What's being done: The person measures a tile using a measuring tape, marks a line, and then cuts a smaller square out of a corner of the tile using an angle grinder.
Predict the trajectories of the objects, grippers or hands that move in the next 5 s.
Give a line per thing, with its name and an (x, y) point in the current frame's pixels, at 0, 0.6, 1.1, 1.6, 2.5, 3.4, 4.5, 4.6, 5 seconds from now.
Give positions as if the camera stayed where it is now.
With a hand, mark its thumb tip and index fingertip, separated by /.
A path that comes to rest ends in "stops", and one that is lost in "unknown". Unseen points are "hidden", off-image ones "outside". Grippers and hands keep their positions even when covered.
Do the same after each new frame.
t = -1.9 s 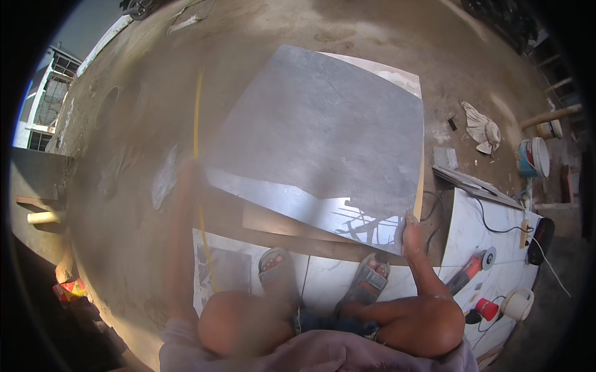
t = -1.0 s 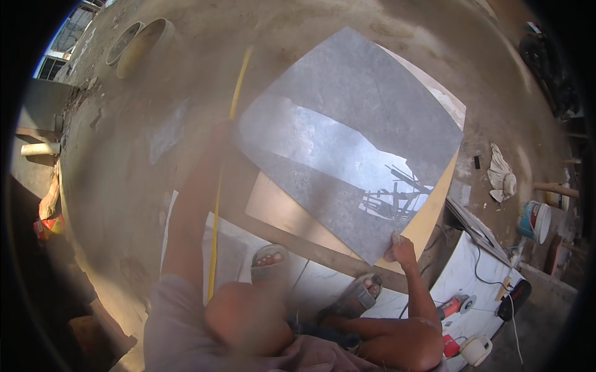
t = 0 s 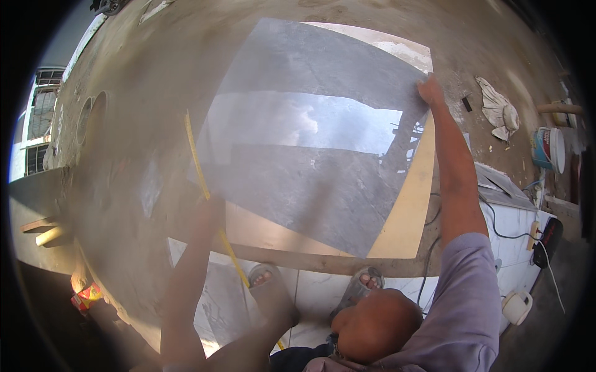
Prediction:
large square gray tile: (312, 130) (316, 130) (307, 131) (314, 138) (343, 157) (335, 140) (334, 139) stops
yellow measuring tape: (199, 172) (206, 172) (208, 175) (213, 173) (189, 126) (227, 56) (216, 127) (214, 128) (218, 118)
left hand: (214, 191)/(214, 198) (217, 193)/(215, 196) (220, 193)/(219, 198) (225, 190)/(223, 194) (203, 141)/(202, 147) (227, 72)/(226, 77) (216, 141)/(218, 146) (222, 150)/(220, 157) (212, 140)/(208, 150)
right hand: (416, 79)/(429, 72) (416, 79)/(427, 71) (384, 60)/(400, 57) (396, 63)/(415, 65) (466, 113)/(474, 109) (422, 199)/(420, 199) (415, 198)/(421, 197) (415, 194)/(419, 196) (424, 186)/(419, 191)

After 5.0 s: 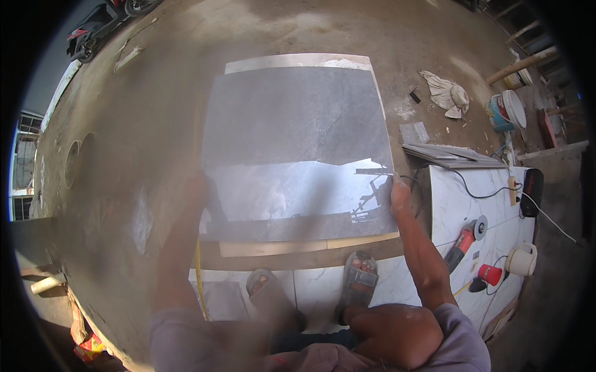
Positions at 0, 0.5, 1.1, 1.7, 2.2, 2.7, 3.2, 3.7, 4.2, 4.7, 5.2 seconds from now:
large square gray tile: (298, 151) (291, 141) (287, 138) (296, 149) stops
yellow measuring tape: (197, 149) (203, 119) (204, 113) (292, 182) (353, 197) (364, 221) (355, 221) (360, 225) (359, 220) (359, 217) (361, 215)
small dark marking pencil: hidden hidden hidden hidden hidden (382, 188) (376, 187) (378, 183) (378, 178) (374, 178) (376, 187)
left hand: (194, 169)/(191, 180) (193, 138)/(190, 146) (197, 136)/(194, 139) (255, 213)/(244, 208) (326, 234)/(320, 237) (349, 252)/(349, 255) (351, 255)/(351, 254) (343, 257)/(343, 257) (343, 254)/(343, 255) (351, 250)/(353, 252) (350, 247)/(351, 252)
right hand: (390, 173)/(387, 180) (378, 183)/(373, 189) (363, 180)/(372, 183) (349, 160)/(339, 156) (380, 155)/(381, 149) (379, 190)/(375, 181) (371, 188)/(368, 180) (374, 188)/(374, 175) (370, 180)/(373, 179) (364, 178)/(365, 181) (372, 186)/(368, 180)

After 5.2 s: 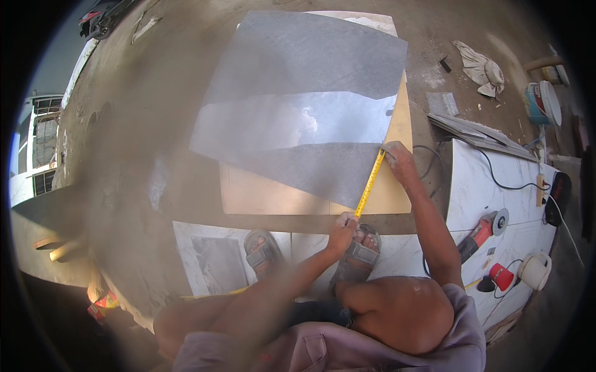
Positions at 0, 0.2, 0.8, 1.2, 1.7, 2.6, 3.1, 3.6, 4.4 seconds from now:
small dark marking pencil: (389, 155) (386, 151) stops

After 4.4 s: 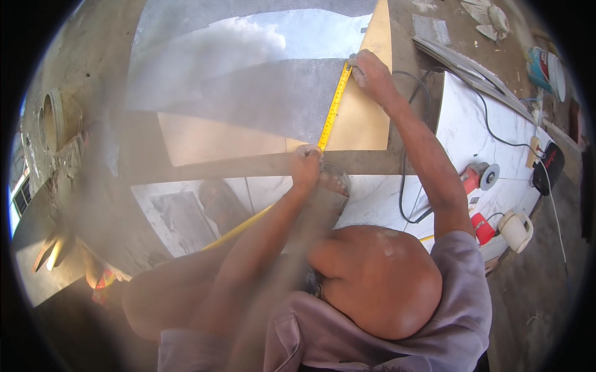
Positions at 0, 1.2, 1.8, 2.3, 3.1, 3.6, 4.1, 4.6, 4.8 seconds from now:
yellow measuring tape: (334, 107) (335, 109) (334, 107) (337, 109) (330, 119) (140, 178) (200, 202) (216, 198) (229, 206)
small dark marking pencil: (359, 71) (359, 72) (358, 70) (361, 72) (399, 104) (408, 164) (428, 163) (372, 135) (316, 156)
left hand: (318, 148)/(319, 151) (318, 150)/(319, 151) (317, 148)/(317, 149) (318, 151)/(319, 152) (291, 152)/(292, 153) (153, 212)/(159, 210) (229, 209)/(231, 209) (224, 282)/(225, 282) (240, 286)/(240, 286)
right hand: (353, 69)/(351, 64) (356, 69)/(352, 63) (353, 68)/(350, 63) (354, 72)/(352, 66) (384, 96)/(382, 88) (401, 156)/(401, 152) (422, 155)/(422, 151) (354, 140)/(356, 127) (308, 162)/(308, 156)

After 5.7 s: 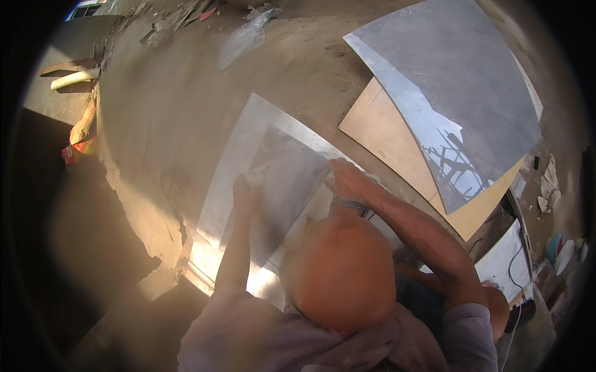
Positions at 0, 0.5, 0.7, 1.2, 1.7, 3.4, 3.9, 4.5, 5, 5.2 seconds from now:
narrow rectangular gray tile piece: (282, 191) (289, 192) (294, 193) (298, 194) (302, 195) hidden (501, 55) (489, 128) (487, 134) (478, 130)
left hand: (262, 185)/(247, 174) (264, 177)/(253, 176) (265, 177)/(257, 178) (266, 195)/(264, 201) (262, 192)/(261, 198) unknown
right hand: (331, 181)/(334, 169) (330, 191)/(333, 172) (336, 182)/(336, 166) (328, 181)/(329, 163) (330, 185)/(326, 162) (425, 78)/(436, 4) (535, 231)/(547, 208) (508, 245)/(515, 222) (464, 290)/(471, 284) (463, 286)/(467, 282)

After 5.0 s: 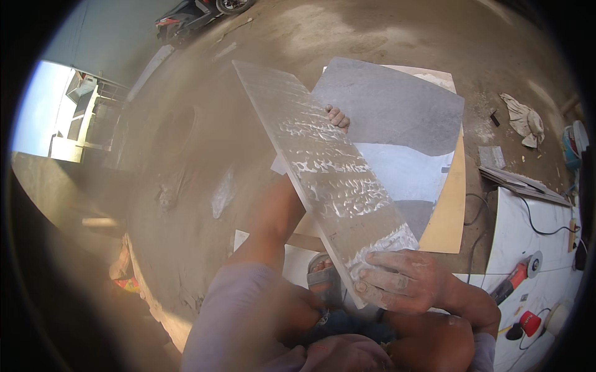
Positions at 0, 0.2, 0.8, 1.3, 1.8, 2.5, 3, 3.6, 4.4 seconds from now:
narrow rectangular gray tile piece: (326, 177) (319, 180) (320, 169) (369, 161) (378, 159) (376, 161) (375, 153) (381, 158) (375, 163)
left hand: (319, 109)/(326, 107) (312, 116)/(318, 113) (295, 121)/(305, 119) (317, 129)/(322, 141) (341, 123)/(341, 138) (341, 126)/(335, 138) (345, 130)/(328, 137) (351, 132)/(332, 131) (340, 132)/(329, 132)
right hand: (378, 296)/(365, 287) (375, 293)/(361, 287) (371, 286)/(365, 280) (431, 231)/(438, 216) (430, 231)/(437, 219) (425, 229)/(429, 220) stops

